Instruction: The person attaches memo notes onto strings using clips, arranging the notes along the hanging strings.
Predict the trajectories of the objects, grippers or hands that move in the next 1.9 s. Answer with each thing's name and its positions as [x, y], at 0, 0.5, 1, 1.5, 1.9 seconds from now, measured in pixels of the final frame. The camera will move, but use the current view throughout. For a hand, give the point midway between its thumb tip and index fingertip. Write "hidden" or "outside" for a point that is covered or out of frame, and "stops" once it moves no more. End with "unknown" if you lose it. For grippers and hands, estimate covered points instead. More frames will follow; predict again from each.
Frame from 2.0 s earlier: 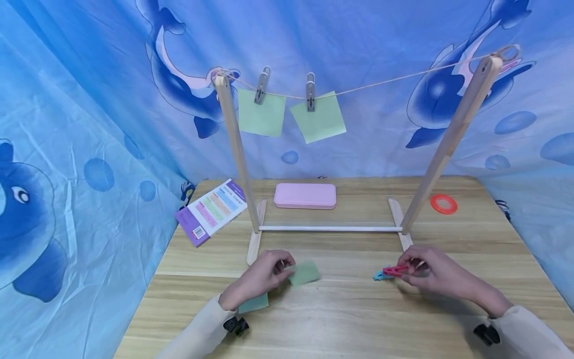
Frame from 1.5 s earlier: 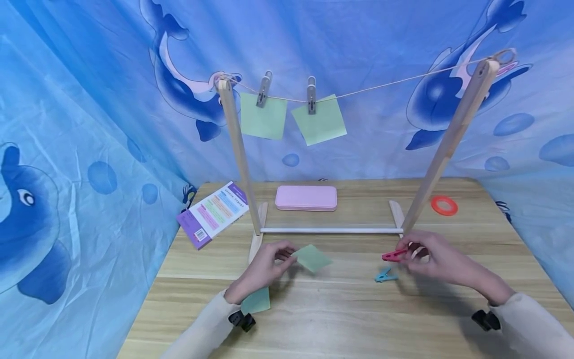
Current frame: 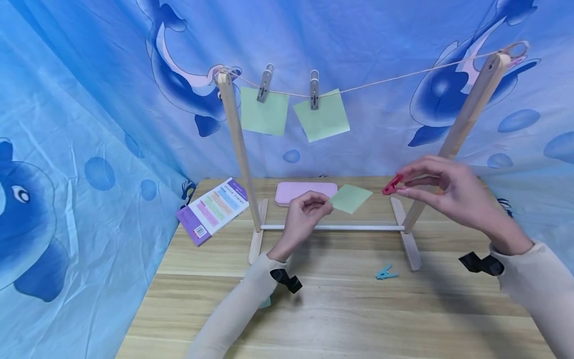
green memo note: [351, 198] [359, 166] [368, 140] [375, 124] [376, 115]
red clothespin: [393, 184] [394, 146] [396, 106] [395, 72] [384, 66]
left hand: [326, 203] [336, 178] [345, 155] [351, 143] [354, 137]
right hand: [399, 189] [403, 146] [405, 104] [406, 62] [394, 52]

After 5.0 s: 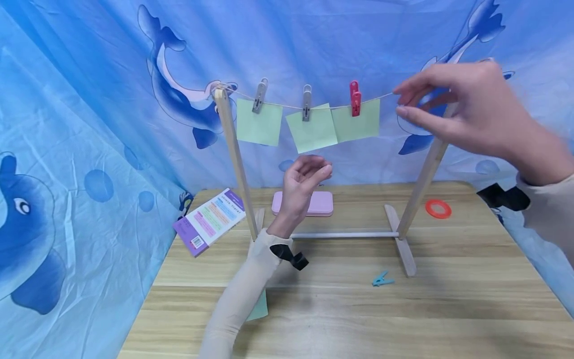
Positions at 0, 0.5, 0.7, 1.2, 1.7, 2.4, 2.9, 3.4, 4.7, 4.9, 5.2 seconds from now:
green memo note: [257, 306] [257, 306] [257, 306] [257, 306] [257, 306] [257, 306] [256, 289] [261, 292] [285, 282] [286, 275] [283, 272]
left hand: [321, 166] [305, 188] [300, 197] [280, 221] [271, 252] [259, 282] [255, 287] [255, 290] [260, 282] [262, 277] [263, 275]
right hand: [397, 106] [388, 174] [387, 195] [387, 230] [384, 255] [378, 274] stops

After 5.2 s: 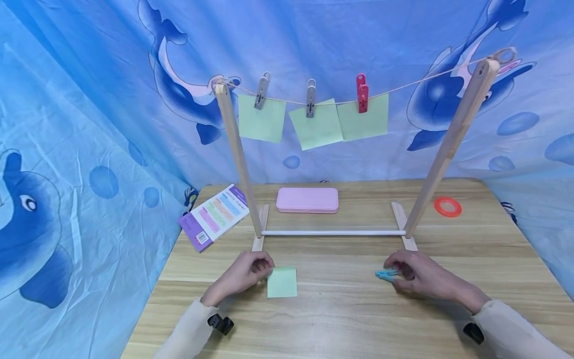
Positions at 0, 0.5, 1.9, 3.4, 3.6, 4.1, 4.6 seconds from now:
green memo note: [282, 282] [293, 272] [313, 231] [355, 197] [363, 188] [377, 167] [397, 152]
turquoise clothespin: [387, 275] [389, 266] [397, 237] [413, 170] [421, 151] [431, 121] [439, 78]
left hand: [266, 272] [271, 268] [292, 241] [332, 202] [339, 195] [353, 177] [372, 163]
right hand: [386, 278] [387, 270] [396, 239] [422, 164] [433, 146] [447, 109] [460, 57]

